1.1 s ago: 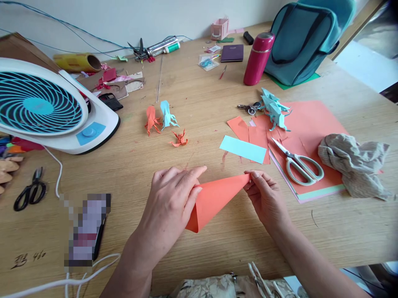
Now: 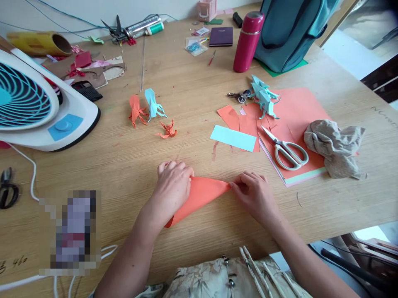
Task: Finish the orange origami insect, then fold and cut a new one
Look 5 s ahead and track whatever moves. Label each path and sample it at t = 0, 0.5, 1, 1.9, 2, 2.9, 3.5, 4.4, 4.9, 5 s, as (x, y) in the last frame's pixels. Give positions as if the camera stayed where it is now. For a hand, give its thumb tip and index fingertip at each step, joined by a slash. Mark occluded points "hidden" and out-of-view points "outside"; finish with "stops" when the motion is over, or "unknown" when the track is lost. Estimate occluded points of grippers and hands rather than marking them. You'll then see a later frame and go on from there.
orange origami paper sheet: (199, 193) (199, 191) (195, 194) (194, 193) (195, 193) (190, 186) (187, 189) stops
left hand: (186, 177)/(192, 181) (188, 176)/(194, 175) (188, 177)/(186, 176) (189, 175)/(187, 177) (188, 175)/(187, 178) (205, 201)/(199, 183) (203, 208)/(203, 184) (208, 211)/(204, 183) stops
right hand: (232, 184)/(237, 192) (232, 183)/(236, 191) (233, 185)/(237, 191) (233, 185)/(236, 188) (233, 184)/(234, 186) (237, 196)/(222, 186) (238, 196)/(221, 183) (231, 202)/(222, 184) (233, 205)/(226, 185) (233, 205)/(226, 185)

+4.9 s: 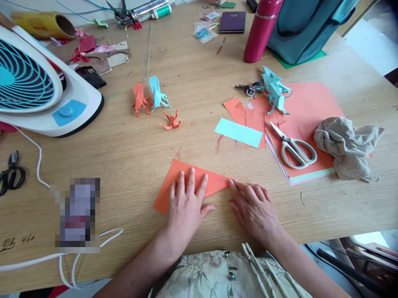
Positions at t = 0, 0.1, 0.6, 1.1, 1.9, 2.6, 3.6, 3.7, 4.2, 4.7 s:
left hand: (209, 204)/(205, 176) (210, 204)/(205, 176) (211, 205)/(206, 176) (212, 205)/(205, 175) (213, 205)/(206, 175) (212, 206)/(206, 175) (214, 207)/(204, 175) (214, 207)/(204, 175) (208, 195)/(203, 176) (203, 190)/(202, 177)
right hand: (233, 200)/(228, 179) (234, 200)/(228, 180) (232, 203)/(224, 189) (232, 204)/(230, 185) (225, 199)/(219, 188) (222, 209)/(214, 193) (218, 193)/(206, 179) (220, 192)/(206, 178) (217, 187)/(203, 178) (209, 192)/(204, 177)

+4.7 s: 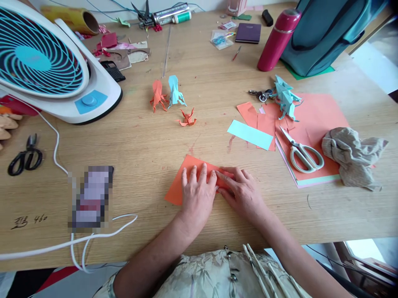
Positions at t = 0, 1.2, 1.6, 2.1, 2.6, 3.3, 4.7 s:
left hand: (214, 185)/(213, 173) (219, 206)/(220, 193) (225, 209)/(225, 191) (219, 212)/(216, 192) (207, 219)/(204, 199) (193, 226)/(190, 205) (224, 230)/(218, 192)
right hand: (219, 187)/(216, 173) (221, 181)/(209, 168) (223, 181)/(209, 168) (223, 180)/(209, 167) (226, 181)/(209, 167) (227, 181)/(209, 167) (213, 205)/(211, 178)

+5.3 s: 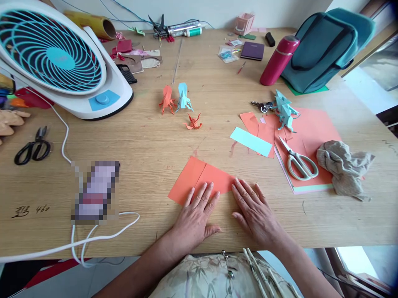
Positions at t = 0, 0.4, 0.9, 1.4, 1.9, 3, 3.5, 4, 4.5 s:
orange origami paper sheet: (201, 179) (205, 179) (206, 182) (210, 188) (211, 200) (210, 200) (209, 194) (210, 188) (210, 182)
left hand: (222, 228)/(219, 193) (194, 199)/(198, 181) (197, 192)/(184, 174) (197, 193)/(190, 170) (195, 195)/(185, 172) (191, 211)/(203, 206) (179, 216)/(196, 206) (190, 210)/(193, 211) (189, 195)/(185, 203)
right hand: (235, 209)/(235, 186) (240, 198)/(238, 178) (234, 195)/(229, 178) (236, 199)/(235, 182) (225, 205)/(225, 205) (238, 202)/(221, 189) (232, 212)/(220, 199) (230, 208)/(222, 203) (225, 188)/(221, 181)

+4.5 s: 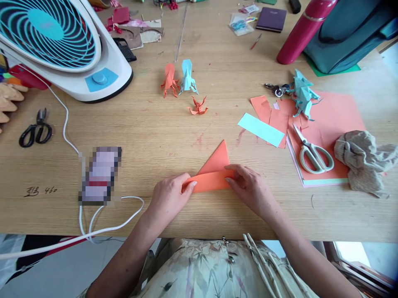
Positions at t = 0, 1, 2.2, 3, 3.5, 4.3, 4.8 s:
orange origami paper sheet: (213, 171) (213, 171) (214, 171) (206, 167) (219, 172) (226, 173) (227, 175)
left hand: (192, 183)/(187, 191) (192, 176)/(192, 175) (202, 188)/(211, 182) (192, 170)/(197, 163) (206, 180)/(210, 166) (211, 182)/(218, 172) (211, 184)/(219, 174)
right hand: (230, 178)/(226, 171) (231, 178)/(225, 178) (229, 185)/(229, 188) (222, 172)/(226, 165) (228, 170)/(233, 177) (235, 170)/(236, 154) (239, 171)/(234, 165)

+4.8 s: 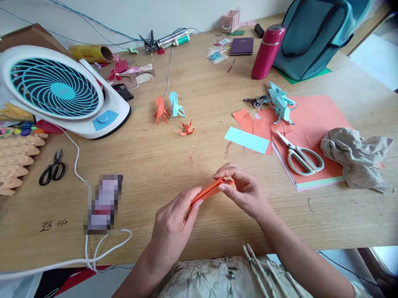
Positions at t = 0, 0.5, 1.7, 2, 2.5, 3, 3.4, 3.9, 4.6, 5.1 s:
orange origami paper sheet: (210, 190) (212, 191) (213, 184) (210, 181) (209, 181) (212, 183) (211, 189) (198, 206) (204, 203) (208, 201)
left hand: (197, 201)/(203, 191) (206, 200)/(209, 192) (192, 194)/(195, 181) (172, 193)/(171, 180) (174, 189)/(174, 182) (173, 186)/(175, 181) (169, 182)/(171, 180) (179, 172)/(177, 176) (198, 170)/(200, 169) (205, 185)/(207, 178)
right hand: (218, 186)/(215, 180) (219, 185)/(217, 185) (233, 169)/(232, 168) (240, 162)/(240, 164) (238, 166)/(239, 168) (240, 168)/(241, 169) (239, 175)/(240, 175) (221, 203)/(223, 200) (226, 205)/(217, 196) (227, 207)/(218, 197)

